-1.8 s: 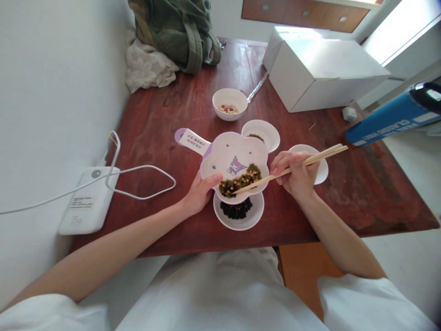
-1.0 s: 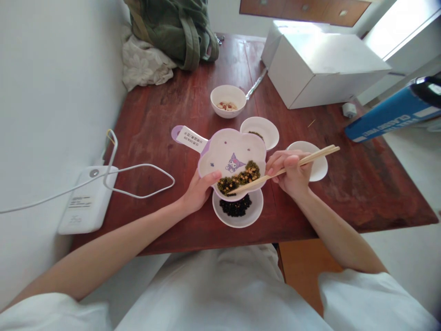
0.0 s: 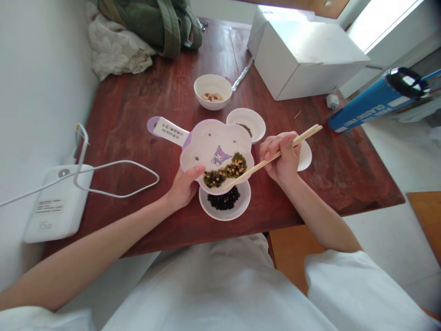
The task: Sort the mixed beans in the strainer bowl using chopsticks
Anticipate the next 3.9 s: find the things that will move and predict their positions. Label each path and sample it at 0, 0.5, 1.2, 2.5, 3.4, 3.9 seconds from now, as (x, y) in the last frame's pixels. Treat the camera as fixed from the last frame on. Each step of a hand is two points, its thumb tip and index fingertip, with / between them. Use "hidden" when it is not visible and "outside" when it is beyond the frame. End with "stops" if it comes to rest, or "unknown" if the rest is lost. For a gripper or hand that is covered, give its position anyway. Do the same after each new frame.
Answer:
right hand: (302, 132)/(267, 162) (287, 140)/(264, 167) (279, 153)/(257, 174) (282, 149)/(258, 172) (278, 149)/(255, 172) (276, 149)/(255, 171)

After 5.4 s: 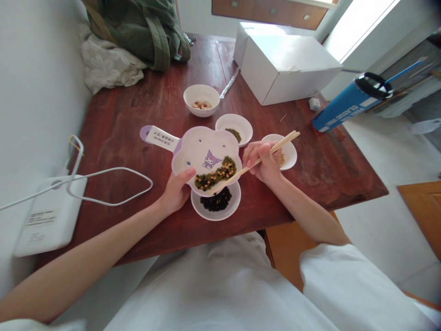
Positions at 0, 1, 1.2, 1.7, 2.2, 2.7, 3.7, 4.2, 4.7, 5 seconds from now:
pair of wooden chopsticks: (256, 162) (259, 162) (259, 164) (254, 173) (253, 173) (256, 167) (267, 181) (258, 169) (256, 166) (257, 170)
left hand: (196, 165)/(200, 144) (194, 165)/(200, 147) (193, 165)/(200, 148) (194, 165)/(203, 149) (194, 165)/(202, 147) (195, 166)/(203, 149) (193, 164)/(207, 154) (193, 165)/(207, 152) (193, 166)/(203, 150) (193, 166)/(203, 150)
right hand: (267, 146)/(249, 169) (271, 147)/(248, 172) (276, 152)/(252, 174) (261, 170)/(245, 183) (259, 172)/(247, 184) (274, 150)/(258, 175) (223, 192)/(240, 192) (248, 178)/(245, 181) (246, 166)/(244, 177) (249, 167)/(245, 179)

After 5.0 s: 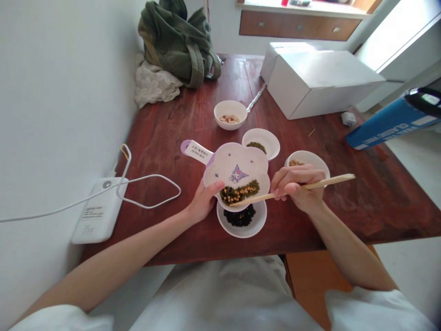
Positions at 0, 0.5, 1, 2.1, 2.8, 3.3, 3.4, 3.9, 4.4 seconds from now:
right hand: (285, 188)/(276, 197) (276, 191)/(271, 195) (276, 187)/(270, 193) (284, 182)/(278, 191) (281, 178)/(275, 190) (275, 175)/(273, 189) (274, 178)/(271, 190) (282, 187)/(273, 193) (284, 183)/(276, 190)

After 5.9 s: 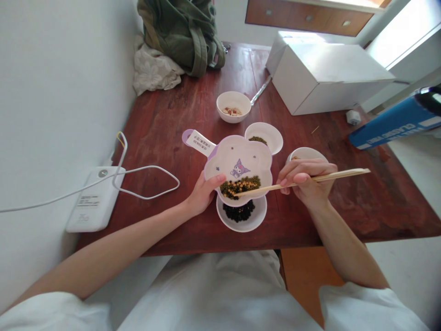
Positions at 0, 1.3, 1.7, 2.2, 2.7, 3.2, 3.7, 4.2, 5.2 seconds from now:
pair of wooden chopsticks: (301, 182) (290, 183) (291, 186) (293, 182) (296, 181) (293, 177) (298, 174) (307, 173) (299, 183)
right hand: (293, 177)/(282, 186) (281, 176)/(274, 187) (293, 180)/(274, 190) (295, 175)/(279, 188) (305, 166)/(285, 184) (303, 159)/(284, 180) (315, 156)/(290, 176) (320, 158)/(292, 177) (309, 174)/(285, 187)

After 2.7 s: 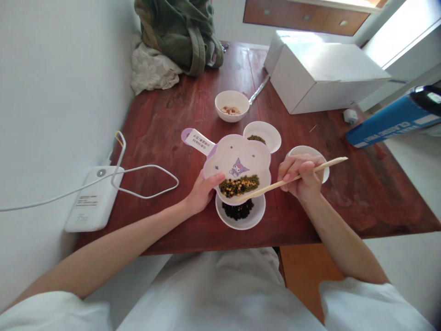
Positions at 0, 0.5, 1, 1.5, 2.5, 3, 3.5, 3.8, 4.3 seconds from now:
pair of wooden chopsticks: (294, 178) (291, 175) (295, 171) (305, 170) (297, 180) (298, 177) (292, 180) stops
left hand: (227, 170)/(235, 157) (226, 169)/(230, 149) (225, 168)/(230, 150) (225, 167)/(232, 150) (224, 168)/(237, 162) stops
right hand: (303, 163)/(283, 182) (301, 156)/(282, 177) (312, 153)/(288, 174) (317, 156)/(290, 175) (306, 171)/(283, 185) (301, 165)/(280, 184) (296, 168)/(279, 186) (293, 167)/(278, 185) (291, 169)/(277, 182)

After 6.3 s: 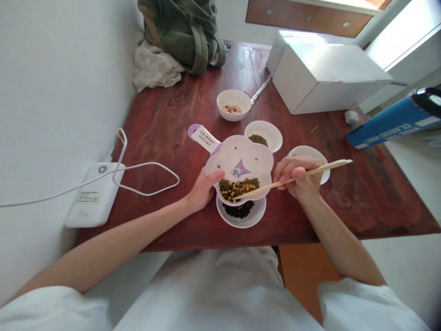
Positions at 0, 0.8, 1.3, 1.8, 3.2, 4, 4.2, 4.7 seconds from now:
right hand: (297, 171)/(280, 184) (298, 166)/(283, 183) (289, 170)/(277, 183) (284, 171)/(275, 183) (287, 167)/(278, 181) (289, 167)/(280, 182) (289, 164)/(280, 182) (292, 162)/(282, 181)

